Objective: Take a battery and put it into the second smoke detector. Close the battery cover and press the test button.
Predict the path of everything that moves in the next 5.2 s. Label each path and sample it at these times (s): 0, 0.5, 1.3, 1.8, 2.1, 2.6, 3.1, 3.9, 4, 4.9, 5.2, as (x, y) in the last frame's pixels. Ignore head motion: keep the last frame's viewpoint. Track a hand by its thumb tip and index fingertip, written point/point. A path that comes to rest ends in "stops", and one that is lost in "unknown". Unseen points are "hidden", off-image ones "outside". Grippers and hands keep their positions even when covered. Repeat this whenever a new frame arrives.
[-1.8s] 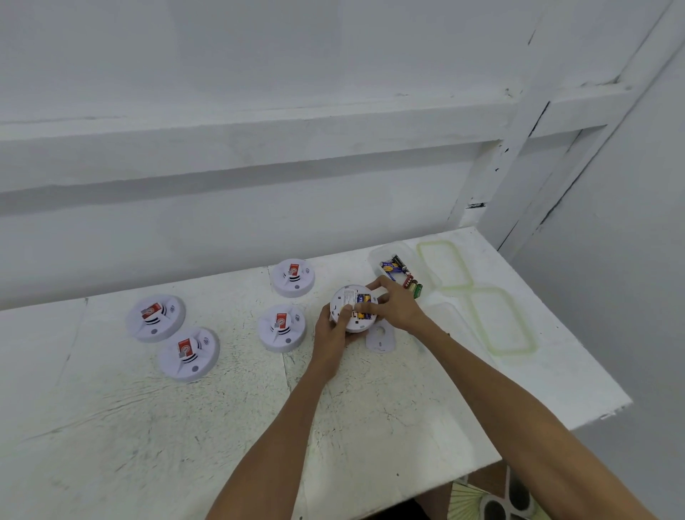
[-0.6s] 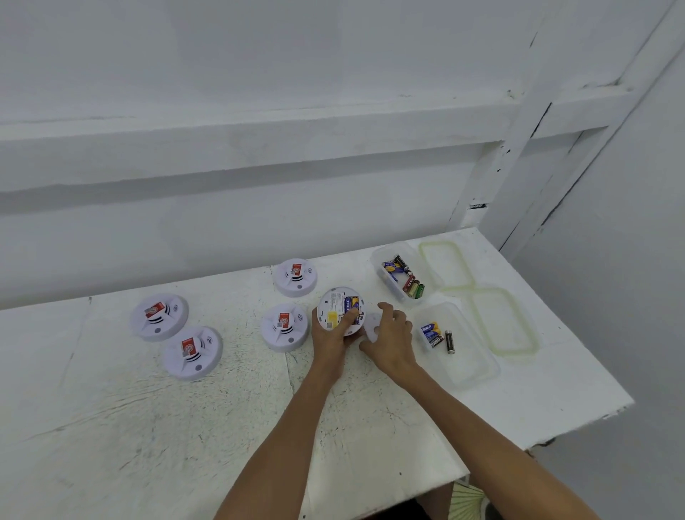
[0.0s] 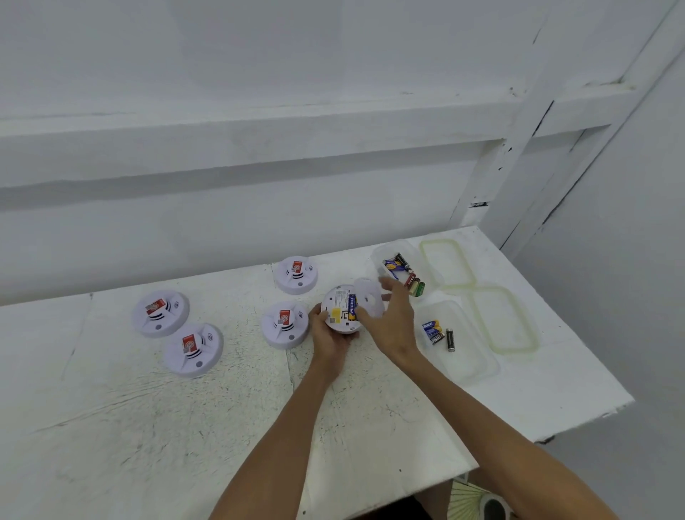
white round smoke detector: (342, 309) (349, 309) (350, 309) (350, 310) (352, 309) (352, 307) (350, 311) (350, 309) (351, 307) (355, 307) (363, 308)
white battery cover plate: (367, 297) (357, 307) (357, 307) (356, 308) (355, 307) (354, 306) (352, 310) (353, 306) (354, 306) (358, 305) (370, 306)
left hand: (327, 315)/(336, 303) (330, 301)/(346, 295) (339, 305)/(340, 294) (340, 308)/(340, 295) (343, 308)/(340, 294) (337, 301)/(337, 293) (339, 308)/(342, 304) (343, 317)/(336, 296) (342, 314)/(338, 296) (339, 315)/(337, 294) (355, 316)/(357, 301)
right hand: (358, 307)/(381, 279) (356, 323)/(357, 285) (353, 322)/(360, 280) (353, 321)/(356, 285) (370, 298)/(372, 289) (371, 293)/(361, 300) (371, 297)/(364, 292) (378, 293)/(363, 297) (379, 293)/(364, 297) (357, 334)/(368, 291) (352, 315)/(368, 290)

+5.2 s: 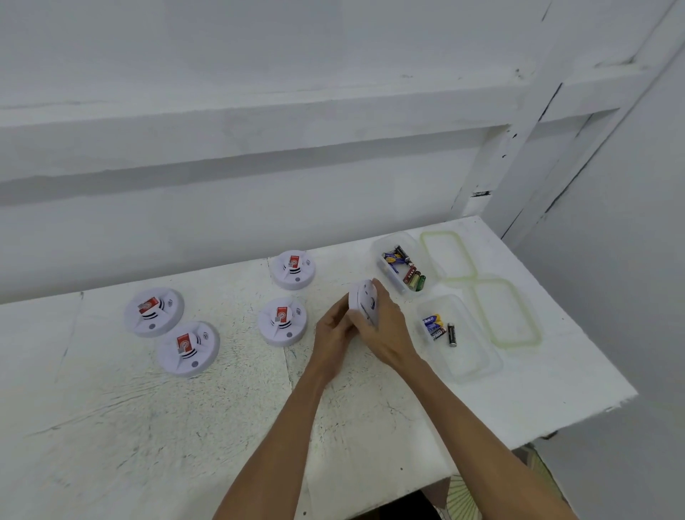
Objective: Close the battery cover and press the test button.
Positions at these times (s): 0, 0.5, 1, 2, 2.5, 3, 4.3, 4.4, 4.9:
left hand: (355, 312)/(357, 296) (359, 312)/(352, 297) (354, 310)/(345, 296) (367, 320)/(345, 290) (369, 320)/(347, 288) (367, 321)/(348, 288) (346, 304)/(343, 290) stops
right hand: (351, 312)/(368, 285) (378, 290)/(382, 285) (380, 285)/(377, 297) (373, 292)/(374, 283) (376, 296)/(373, 286) stops

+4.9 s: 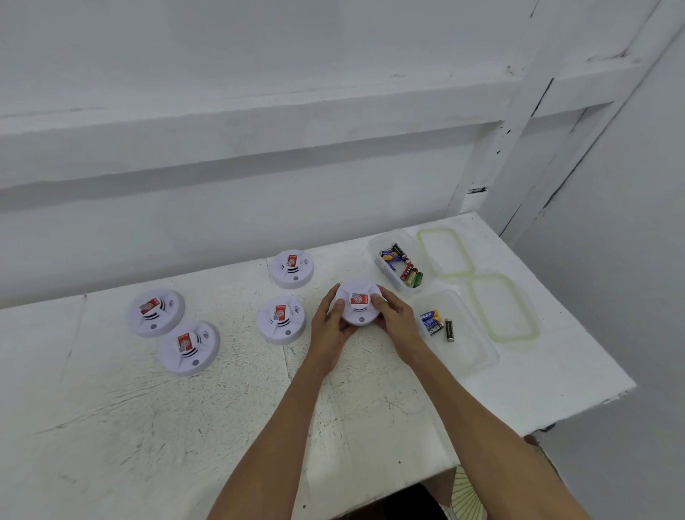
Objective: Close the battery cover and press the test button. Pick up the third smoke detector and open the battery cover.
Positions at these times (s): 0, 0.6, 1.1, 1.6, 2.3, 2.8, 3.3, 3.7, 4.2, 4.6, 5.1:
white round smoke detector: (359, 301) (359, 301) (359, 301) (359, 301) (359, 301) (342, 278) (247, 263) (226, 283) stops
left hand: (342, 301)/(341, 286) (342, 301)/(340, 287) (342, 302)/(339, 287) (342, 301)/(339, 287) (341, 302)/(339, 288) (328, 281)/(323, 264) (231, 268)/(230, 255) (207, 284)/(213, 281) (219, 280)/(214, 288) (250, 271)/(240, 257) (280, 279)/(279, 265)
right hand: (374, 297)/(370, 287) (374, 297)/(370, 287) (374, 298)/(370, 287) (374, 298)/(370, 288) (373, 297)/(369, 288) (356, 272)/(352, 265) (259, 253)/(260, 249) (239, 272)/(240, 279) (237, 280)/(244, 290) (275, 256)/(282, 241) (293, 286)/(303, 265)

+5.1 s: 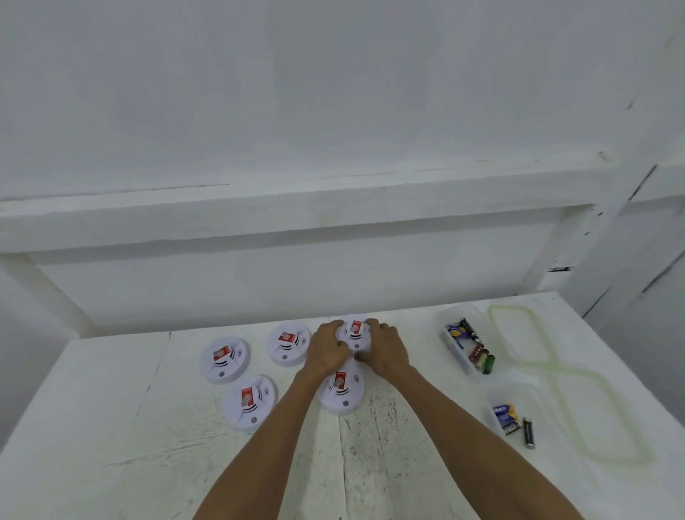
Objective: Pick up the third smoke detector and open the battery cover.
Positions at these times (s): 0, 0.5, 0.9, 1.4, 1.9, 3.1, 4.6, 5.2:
white round smoke detector: (354, 332) (372, 323) (411, 357) (415, 387) (419, 387) (408, 384) (416, 391) (416, 390)
white battery cover plate: hidden hidden (414, 357) (416, 384) (423, 384) (412, 382) (420, 389) (420, 387)
left hand: (344, 345)/(342, 327) (364, 337)/(359, 316) (405, 347)/(398, 329) (408, 389)/(407, 369) (403, 381)/(419, 376) (391, 382)/(410, 374) (397, 381)/(413, 380) (398, 383)/(412, 381)
right hand: (354, 351)/(365, 330) (380, 337)/(389, 320) (437, 351)/(430, 379) (436, 385)/(435, 404) (414, 392)/(434, 369) (403, 405)/(423, 378) (406, 395)/(427, 374) (407, 398)/(430, 378)

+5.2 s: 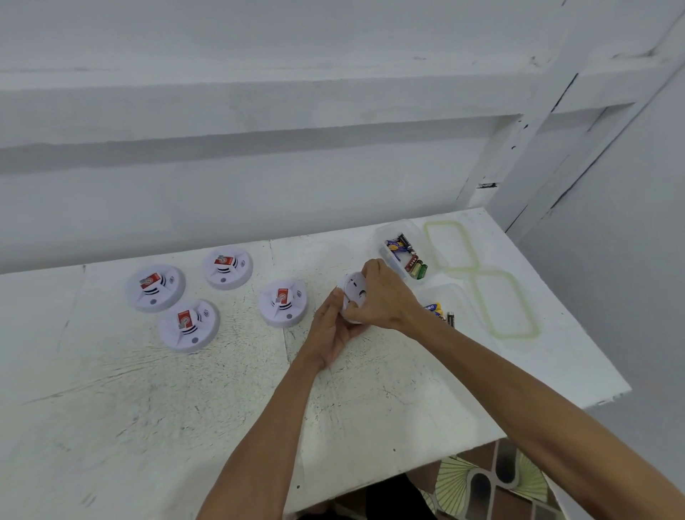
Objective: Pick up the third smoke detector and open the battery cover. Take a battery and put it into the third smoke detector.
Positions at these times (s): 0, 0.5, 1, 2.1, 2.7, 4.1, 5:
white round smoke detector: (355, 297) (352, 296) (355, 298) (339, 293) (337, 290) (342, 294) (344, 298)
white battery cover plate: (359, 293) (356, 294) (358, 294) (368, 295) (373, 321) hidden (373, 328)
red AA battery: hidden hidden hidden (334, 279) (332, 275) (358, 292) (360, 289)
black AA battery: hidden hidden hidden (338, 285) (335, 282) (349, 292) (353, 297)
left hand: (339, 292)/(352, 291) (340, 294)/(351, 292) (340, 293)/(353, 289) (338, 294)/(345, 288) (339, 292)/(333, 279) (336, 288)/(335, 279) (336, 288)/(342, 284)
right hand: (347, 303)/(367, 285) (340, 299)/(364, 282) (345, 300)/(364, 280) (372, 277)/(364, 271) (380, 310)/(384, 293) (356, 293)/(355, 278) (360, 281)/(369, 273)

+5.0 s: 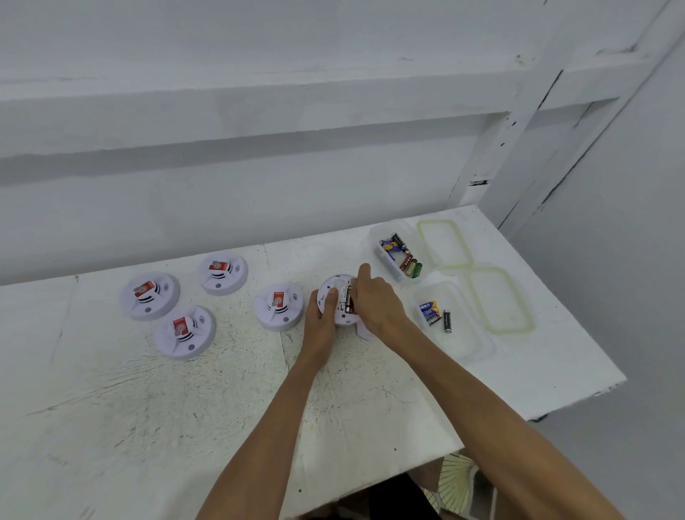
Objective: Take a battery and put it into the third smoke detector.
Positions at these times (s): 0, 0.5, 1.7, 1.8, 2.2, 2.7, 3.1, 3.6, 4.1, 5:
red AA battery: (355, 290) (356, 289) hidden hidden (435, 305) (444, 332) stops
black AA battery: (349, 298) (347, 298) (359, 298) (359, 299) (360, 299) (361, 300) (359, 296) (377, 292) (399, 287) (451, 350)
left hand: (331, 290)/(337, 286) (330, 290)/(335, 286) (342, 294)/(344, 288) (343, 293)/(345, 288) (343, 294)/(346, 289) (345, 293)/(347, 288) (341, 293)/(345, 290) stops
right hand: (355, 282)/(364, 273) (355, 287)/(356, 283) (445, 324)/(445, 326) (445, 323)/(446, 327) (430, 299)/(428, 299) (366, 311)/(370, 306) (364, 312)/(360, 292) (366, 316)/(361, 295) (403, 277)/(402, 283) (437, 269)/(441, 275)

